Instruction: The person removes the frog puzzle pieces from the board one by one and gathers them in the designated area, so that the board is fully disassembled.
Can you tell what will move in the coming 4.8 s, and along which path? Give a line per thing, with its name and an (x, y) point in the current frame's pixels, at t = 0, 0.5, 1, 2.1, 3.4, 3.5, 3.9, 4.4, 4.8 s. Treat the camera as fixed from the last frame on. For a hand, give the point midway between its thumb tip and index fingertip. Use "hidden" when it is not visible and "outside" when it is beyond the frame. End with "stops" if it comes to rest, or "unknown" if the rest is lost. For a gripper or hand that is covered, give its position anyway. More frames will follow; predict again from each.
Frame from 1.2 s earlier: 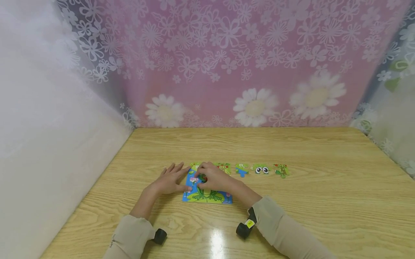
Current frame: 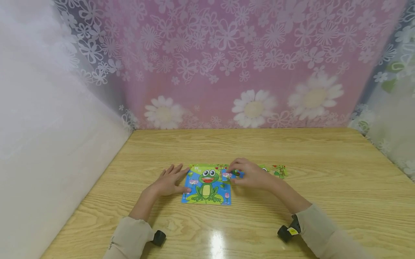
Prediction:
blue puzzle piece with pink lotus flower: (229, 176) (241, 178) (242, 184) (241, 185) hidden hidden hidden hidden hidden
puzzle piece with frog's red mouth: (207, 183) (207, 183) (207, 183) (207, 183) (206, 182) (206, 182) (207, 181) (207, 180) (219, 178)
right hand: (233, 176) (246, 179) (247, 185) (246, 187) (211, 183) (211, 183) (210, 182) (212, 181) (223, 179)

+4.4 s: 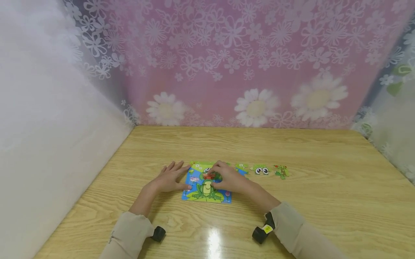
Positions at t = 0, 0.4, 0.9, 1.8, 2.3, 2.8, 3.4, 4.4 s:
puzzle piece with frog's red mouth: (209, 178) (221, 177) (245, 177) (265, 184) stops
right hand: (213, 179) (225, 178) (250, 177) (269, 185) (270, 186) (271, 187) (265, 184) (224, 182)

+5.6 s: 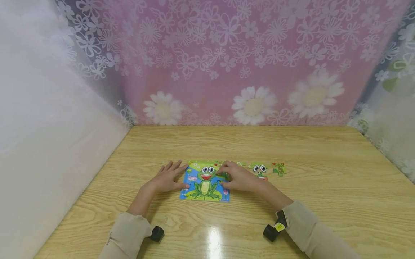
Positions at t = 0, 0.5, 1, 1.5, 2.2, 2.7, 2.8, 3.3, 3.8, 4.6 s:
blue and green pond-bank puzzle piece: (222, 178) (229, 176) (250, 174) (273, 176) (283, 183) stops
right hand: (223, 179) (231, 175) (254, 174) (275, 175) (288, 184) (287, 186) (287, 186) (286, 186) (275, 181) (221, 178)

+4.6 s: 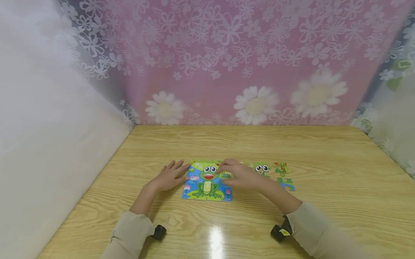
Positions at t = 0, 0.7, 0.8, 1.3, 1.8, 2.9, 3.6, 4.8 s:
corner puzzle piece with lotus buds and lily pad: (190, 192) (190, 192) (190, 192) (191, 190) (192, 189) (224, 188) (244, 198) (244, 199)
right hand: (223, 177) (202, 186) (202, 187) (202, 186) (201, 185) (231, 184) (252, 194) (246, 193)

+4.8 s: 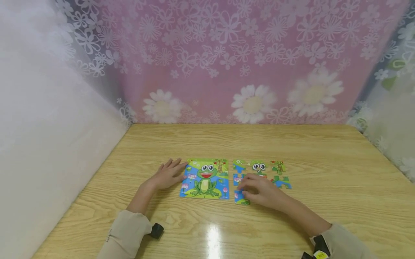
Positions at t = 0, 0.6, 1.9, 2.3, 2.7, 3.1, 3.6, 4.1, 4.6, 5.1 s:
puzzle piece with frog's belly and legs: (204, 191) (204, 191) (204, 188) (209, 186) (226, 187) (243, 189) (261, 194) (263, 198) stops
right hand: (244, 191) (215, 187) (212, 186) (217, 183) (234, 185) (252, 188) (270, 194) (273, 201) (273, 201) (252, 191)

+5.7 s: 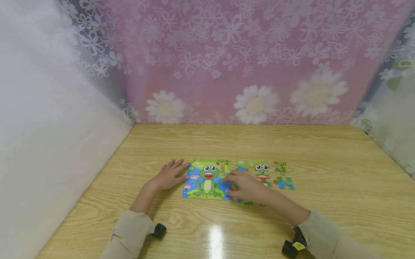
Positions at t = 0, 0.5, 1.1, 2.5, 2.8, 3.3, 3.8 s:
blue corner puzzle piece with one pink bud: (224, 191) (223, 190) (224, 189) (275, 192) (285, 196) (292, 201) hidden
right hand: (228, 188) (226, 190) (225, 190) (279, 191) (289, 196) (297, 205) unknown

